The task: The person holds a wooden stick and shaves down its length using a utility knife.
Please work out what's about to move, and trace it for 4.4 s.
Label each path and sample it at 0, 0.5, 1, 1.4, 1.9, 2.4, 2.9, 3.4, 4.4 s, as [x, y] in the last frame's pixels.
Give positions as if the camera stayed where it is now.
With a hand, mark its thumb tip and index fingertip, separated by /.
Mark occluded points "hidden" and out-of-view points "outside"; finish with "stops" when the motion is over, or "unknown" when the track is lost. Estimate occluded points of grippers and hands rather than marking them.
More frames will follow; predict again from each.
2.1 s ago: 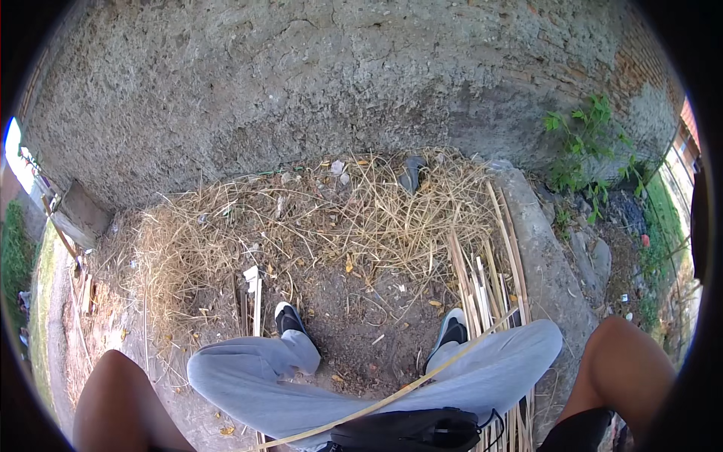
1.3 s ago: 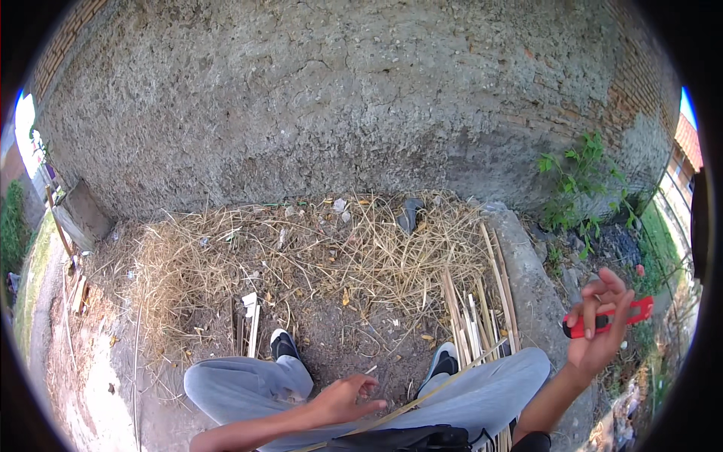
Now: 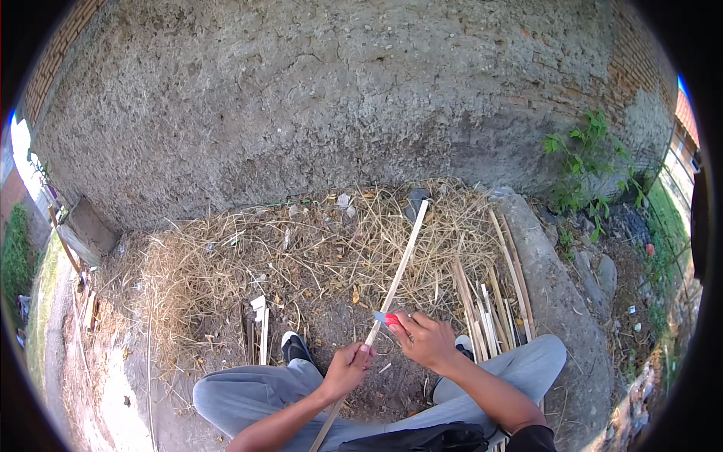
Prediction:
long flat wooden stick: [374, 330] [379, 338] [377, 337] [377, 340] [378, 339] [379, 339] [356, 318] [372, 325] [378, 334]
red utility knife: [394, 322] [401, 325] [397, 323] [399, 322] [400, 321] [400, 319] [467, 285] [419, 307] [400, 321]
left hand: [367, 346]/[376, 356] [370, 356]/[373, 369] [368, 357]/[368, 368] [369, 354]/[369, 364] [369, 355]/[368, 364] [370, 357]/[369, 366] [346, 338]/[353, 348] [360, 346]/[366, 353] [366, 352]/[370, 362]
right hand: [395, 329]/[399, 315] [401, 328]/[404, 318] [398, 329]/[401, 318] [401, 327]/[404, 316] [401, 326]/[404, 316] [402, 323]/[405, 314] [463, 287]/[468, 281] [426, 320]/[428, 303] [404, 328]/[410, 323]

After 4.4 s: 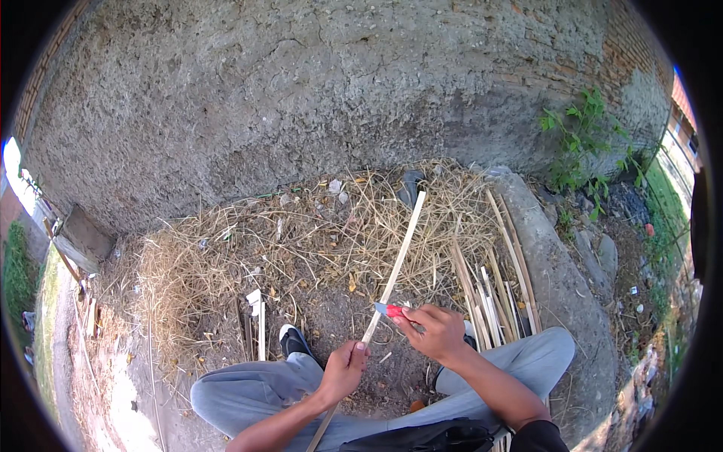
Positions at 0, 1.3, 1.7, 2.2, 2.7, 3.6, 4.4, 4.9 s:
long flat wooden stick: [373, 327] [377, 330] [369, 331] [370, 330] [388, 337] [370, 334] [373, 329] [369, 336]
red utility knife: [395, 312] [485, 258] [395, 318] [387, 321] [462, 269] [392, 319] [400, 315] [397, 307]
left hand: [362, 345]/[367, 356] [359, 366]/[360, 371] [361, 353]/[367, 361] [363, 355]/[367, 360] [370, 368]/[373, 377] [365, 355]/[367, 368] [361, 353]/[365, 367] [362, 360]/[364, 373]
right hand: [400, 320]/[406, 314] [481, 259]/[486, 264] [394, 323]/[404, 318] [391, 329]/[400, 323] [456, 269]/[464, 274] [394, 326]/[404, 320] [401, 319]/[411, 312] [397, 312]/[407, 307]

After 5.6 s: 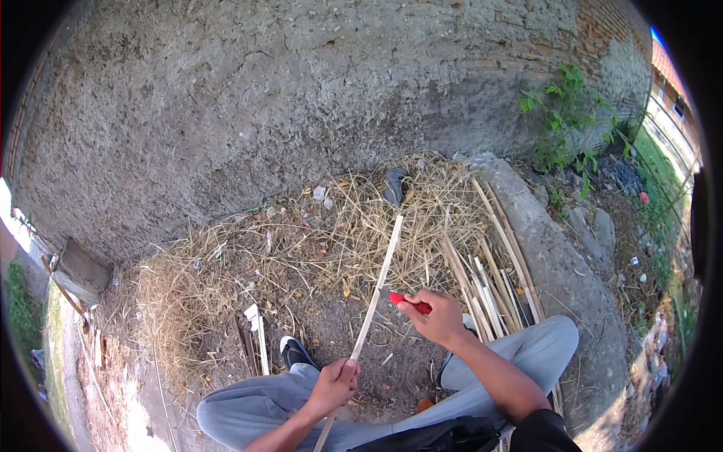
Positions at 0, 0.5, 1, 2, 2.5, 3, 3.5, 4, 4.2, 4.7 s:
long flat wooden stick: [363, 334] [367, 334] [370, 336] [370, 333] [385, 354] [375, 334] [373, 342] [379, 337] [365, 335] [353, 334]
red utility knife: [404, 301] [393, 307] [399, 303] [408, 292] [444, 262] [414, 292] [412, 289] [431, 280] [414, 296] [380, 329]
left hand: [353, 362]/[357, 375] [356, 364]/[360, 378] [359, 373]/[363, 386] [356, 370]/[359, 382] [362, 392]/[362, 405] [356, 375]/[358, 389] [358, 384]/[360, 400] [357, 375]/[360, 388] [350, 368]/[355, 380] [349, 354]/[359, 363]
right hand: [403, 306]/[415, 305] [394, 312]/[404, 307] [398, 309]/[409, 303] [407, 296]/[417, 292] [439, 268]/[448, 270] [412, 296]/[425, 295] [418, 287]/[427, 286] [432, 281]/[441, 282] [411, 300]/[419, 295] [379, 336]/[389, 328]

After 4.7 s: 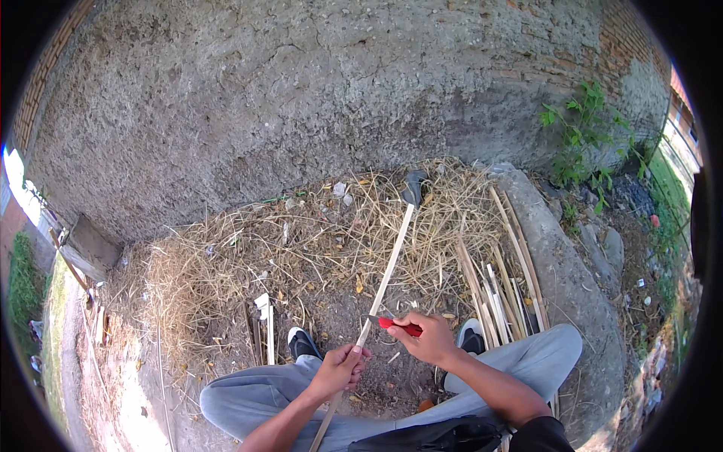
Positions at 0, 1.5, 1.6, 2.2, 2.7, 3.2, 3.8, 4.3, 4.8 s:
long flat wooden stick: [366, 329] [371, 324] [369, 326] [368, 322] [368, 324] [369, 322] [376, 330] [389, 339] [384, 336]
red utility knife: [393, 325] [385, 338] [385, 337] [385, 335] [383, 333] [384, 331] [401, 308] [436, 276] [478, 256]
left hand: [360, 348]/[368, 358] [359, 351]/[366, 367] [358, 353]/[364, 367] [358, 357]/[359, 366] [358, 356]/[358, 366] [360, 359]/[363, 369] [362, 370]/[362, 380] [364, 389]/[362, 387] [359, 380]/[359, 389]
right hand: [391, 332]/[401, 325] [384, 343]/[396, 336] [382, 343]/[395, 336] [384, 341]/[395, 335] [384, 339]/[394, 334] [387, 337]/[395, 329] [401, 314]/[410, 308] [432, 279]/[442, 279] [476, 259]/[483, 262]

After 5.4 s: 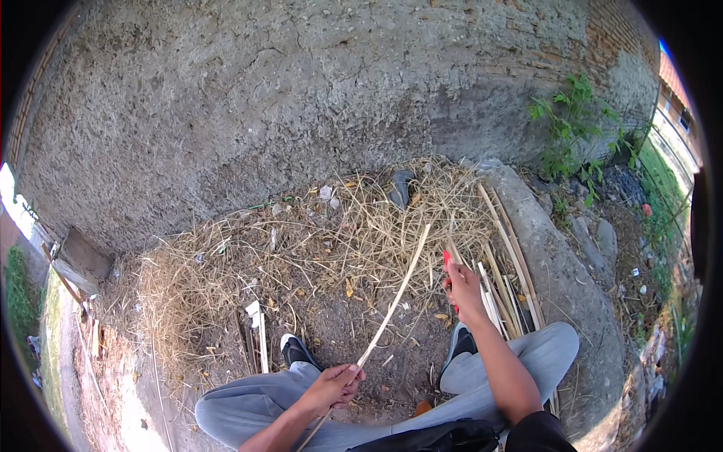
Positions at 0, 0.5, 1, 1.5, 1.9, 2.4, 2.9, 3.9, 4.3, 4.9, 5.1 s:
red utility knife: [448, 269] [406, 320] [385, 348] [392, 330] [450, 301] [411, 320] [412, 322] [403, 313] [384, 331] [384, 339] [386, 339]
left hand: [355, 367]/[361, 381] [356, 364]/[365, 377] [358, 363]/[366, 376] [359, 363]/[366, 375] [355, 360]/[364, 372] [356, 374]/[344, 345] unknown
right hand: [448, 264]/[441, 274] [388, 330]/[395, 319] [392, 348]/[375, 340] [380, 340]/[380, 338] [437, 285]/[436, 285] [389, 326]/[387, 325] [401, 317]/[391, 321] [393, 319]/[389, 313] [388, 339]/[387, 325] [386, 344]/[392, 339] [386, 346]/[395, 340]

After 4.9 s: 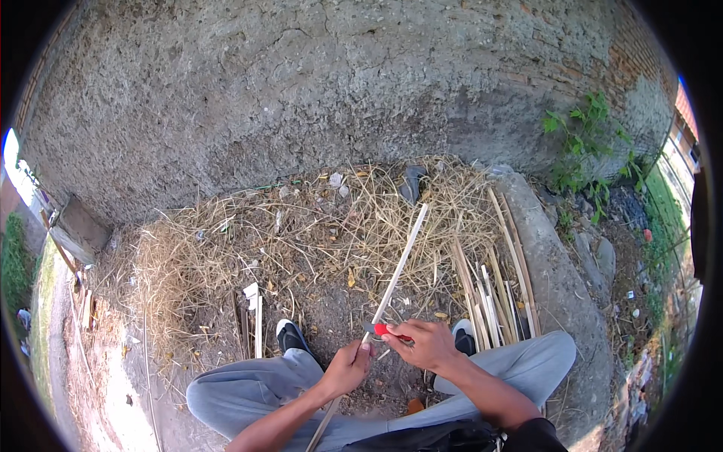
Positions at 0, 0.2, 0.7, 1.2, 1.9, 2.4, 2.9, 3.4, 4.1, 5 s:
long flat wooden stick: [374, 323] [377, 323] [376, 322] [372, 320] [381, 323] [378, 326] [377, 327] [400, 328] [373, 315] [370, 317]
red utility knife: [387, 332] [389, 333] [389, 333] [387, 333] [396, 328] [397, 321] [401, 312] [488, 258] [381, 339] [383, 324]
left hand: [369, 344]/[374, 355] [370, 346]/[372, 358] [366, 343]/[371, 359] [366, 341]/[369, 357] [371, 349]/[374, 366] [371, 353]/[373, 368] [366, 363]/[363, 375] [371, 393]/[368, 400] [357, 349]/[357, 367] [362, 340]/[362, 358]
right hand: [389, 338]/[395, 333] [389, 339]/[398, 334] [389, 340]/[399, 335] [388, 340]/[395, 334] [397, 335]/[406, 329] [399, 328]/[407, 322] [402, 318]/[410, 315] [485, 258]/[490, 263] [382, 347]/[392, 339] [384, 331]/[393, 326]

